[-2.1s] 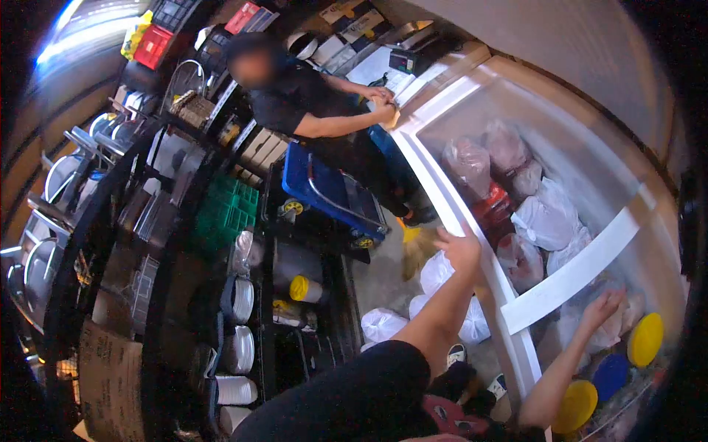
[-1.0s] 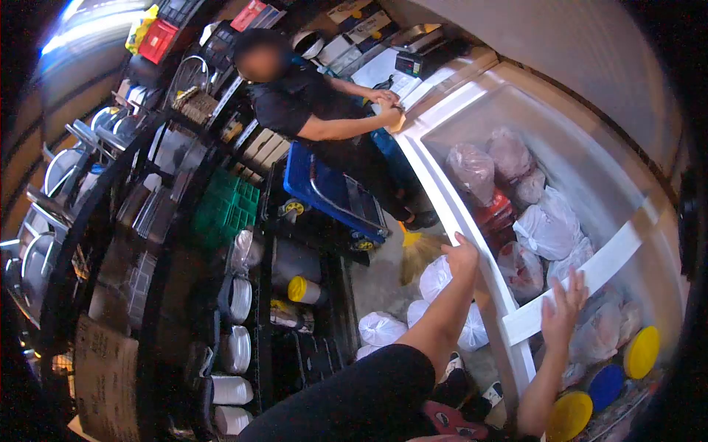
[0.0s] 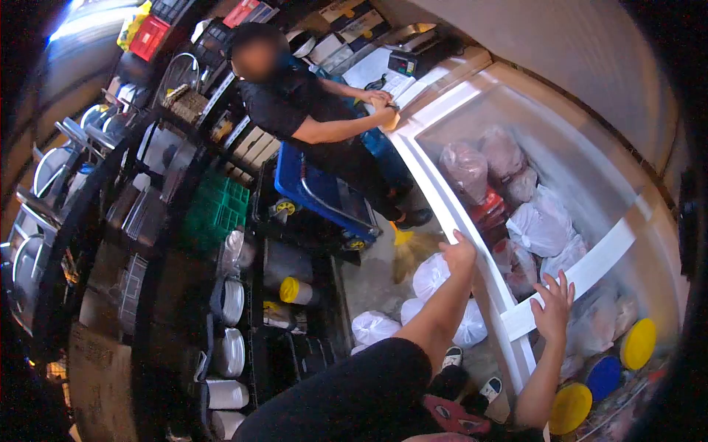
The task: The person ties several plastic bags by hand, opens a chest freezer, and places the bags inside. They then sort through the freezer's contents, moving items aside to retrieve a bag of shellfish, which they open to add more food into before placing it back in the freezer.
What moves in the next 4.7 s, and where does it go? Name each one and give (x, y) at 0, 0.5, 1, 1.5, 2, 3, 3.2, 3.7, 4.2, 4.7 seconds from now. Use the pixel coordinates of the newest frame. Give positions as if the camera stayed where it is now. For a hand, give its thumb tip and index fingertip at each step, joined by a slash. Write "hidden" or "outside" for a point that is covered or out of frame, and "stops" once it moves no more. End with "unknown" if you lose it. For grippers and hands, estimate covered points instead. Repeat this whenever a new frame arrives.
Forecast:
left hand: (455, 230)/(440, 245) (456, 231)/(441, 246) (503, 265)/(504, 233) (500, 272)/(505, 251) (493, 270)/(493, 260) stops
right hand: (535, 303)/(538, 288) (531, 291)/(534, 288) (535, 289)/(537, 290) stops

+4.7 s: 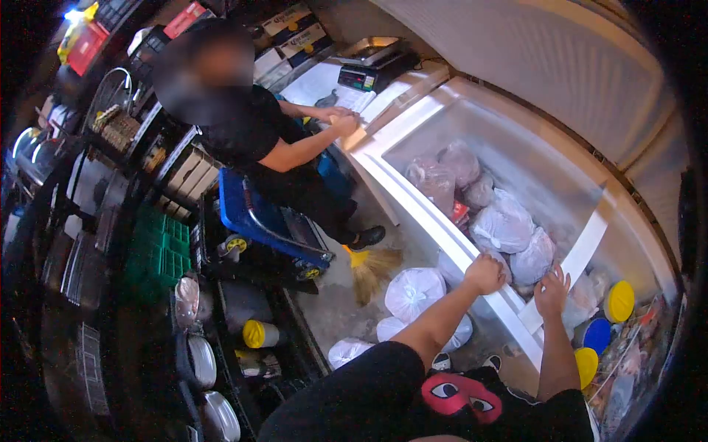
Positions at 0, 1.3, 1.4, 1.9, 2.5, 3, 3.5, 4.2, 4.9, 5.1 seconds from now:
right hand: (542, 286)/(543, 285) (541, 287)/(542, 287) (541, 286)/(542, 286) (541, 287)/(541, 287) (540, 287)/(540, 286) (540, 288)/(538, 285) (584, 297)/(594, 294) (578, 298)/(585, 287) (577, 298)/(577, 289) (572, 301)/(574, 291)

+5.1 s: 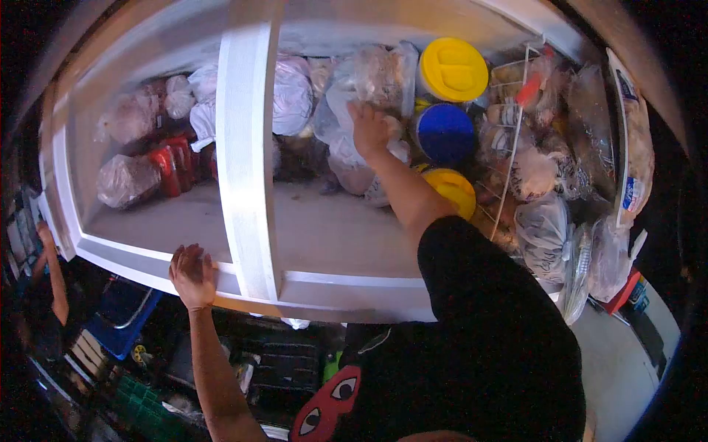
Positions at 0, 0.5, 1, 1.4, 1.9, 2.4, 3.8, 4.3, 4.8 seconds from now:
translucent white plastic bag of frozen food: (345, 117) (355, 118) (363, 120) (358, 124) (366, 119) stops
right hand: (359, 123)/(351, 107) (386, 114)/(386, 105) (398, 98)/(404, 91) (375, 136)/(363, 129) (392, 178)/(382, 166) (413, 231)/(408, 210) (331, 186)/(332, 186) (331, 179)/(326, 173) (319, 174)/(320, 174)

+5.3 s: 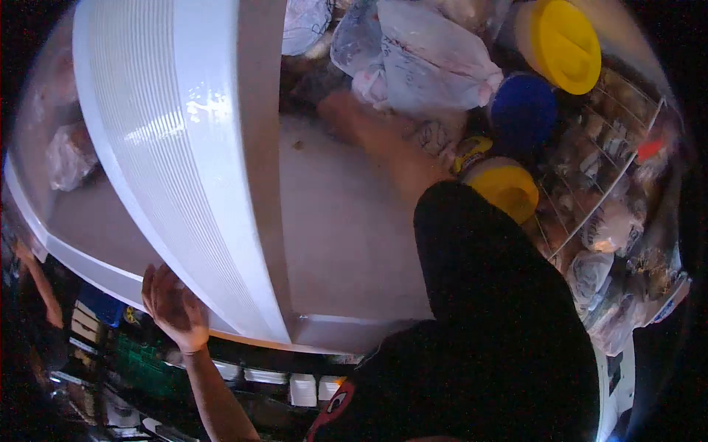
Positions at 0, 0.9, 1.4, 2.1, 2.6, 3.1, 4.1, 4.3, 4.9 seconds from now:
clear zip bag with blue seal: hidden hidden (349, 92) (327, 102) (378, 112) (582, 306) outside outside outside
clear bag of clams with red seal: hidden hidden hidden hidden hidden (571, 313) outside outside outside
left hand: (186, 289)/(174, 270) (186, 288)/(175, 275) (187, 287)/(177, 275) (187, 287)/(174, 274) (182, 286)/(171, 275) (184, 295)/(167, 281) (240, 426)/(173, 423) (250, 436)/(187, 435) outside
right hand: (324, 117)/(322, 114) (330, 107)/(335, 104) (328, 107)/(335, 105) (271, 137)/(279, 131) (317, 156)/(321, 145) (603, 356)/(622, 334) outside outside outside

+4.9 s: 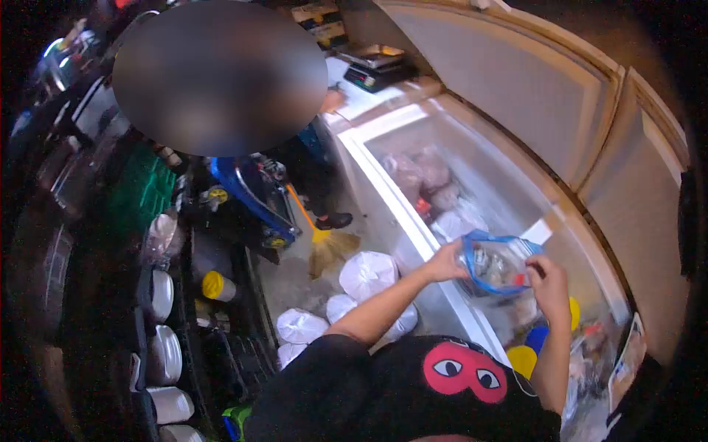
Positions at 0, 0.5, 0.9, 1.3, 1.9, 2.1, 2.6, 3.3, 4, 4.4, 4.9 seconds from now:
clear bag of clams with red seal: (500, 265) (507, 266) (510, 256) (522, 260) (518, 259) (513, 256) (508, 255) (521, 259) (524, 264) (516, 262) (513, 267)
left hand: (472, 278)/(476, 242) (479, 275)/(484, 237) (481, 264)/(482, 233) (490, 246)/(491, 235) (491, 226)/(491, 228) (487, 222)/(488, 226) (484, 229)/(485, 234) (479, 227)/(482, 235) (477, 226)/(482, 230) (489, 237)/(492, 231) (486, 287)/(499, 274)
right hand: (527, 275)/(531, 261) (513, 280)/(518, 276) (536, 245)/(539, 244) (550, 241)/(554, 236) (528, 238)/(533, 232) (521, 242)/(529, 233) (508, 250)/(515, 235) (540, 248)/(530, 246) (532, 286)/(539, 269) (532, 274)/(532, 269) (528, 280)/(532, 272)

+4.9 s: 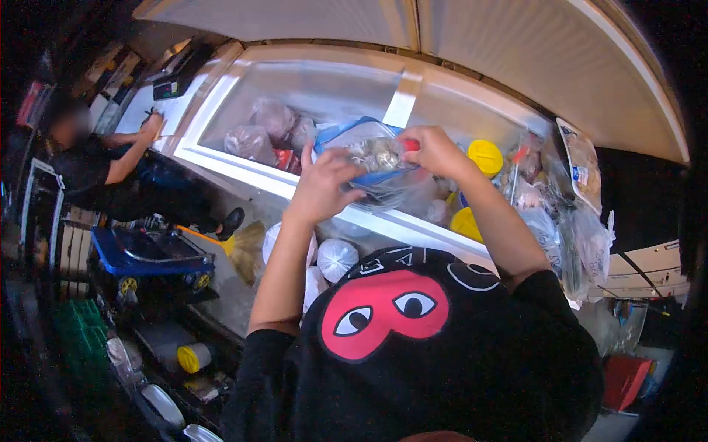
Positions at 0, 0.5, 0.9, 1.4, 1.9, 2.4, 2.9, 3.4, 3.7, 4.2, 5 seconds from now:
clear zip bag with blue seal: (371, 171) (372, 182) (368, 172) (370, 173) (363, 177) (367, 184) (368, 184) (363, 183) (366, 179) (371, 180) (360, 179)
clear bag of clams with red seal: (379, 155) (362, 134) (355, 81) (359, 79) (339, 95) (342, 127) (355, 139) (365, 145) (365, 155) (371, 162) (369, 144)
left hand: (361, 193)/(363, 172) (338, 183)/(340, 180) (331, 190)/(334, 180) (337, 186)/(339, 177) (336, 191)/(337, 182) (337, 188)/(338, 179) (336, 185)/(339, 176) (335, 186)/(338, 178) (336, 187)/(340, 179) (338, 190)/(341, 184) (332, 186)/(333, 179)
right hand: (404, 156)/(404, 146) (364, 88)/(359, 85) (341, 27)/(333, 22) (342, 11)/outside (348, 2)/outside (350, 48)/(332, 36) (366, 79)/(348, 71) (372, 98)/(362, 92) (356, 125)/(351, 122) (360, 160)/(365, 140) (387, 121)/(387, 121)

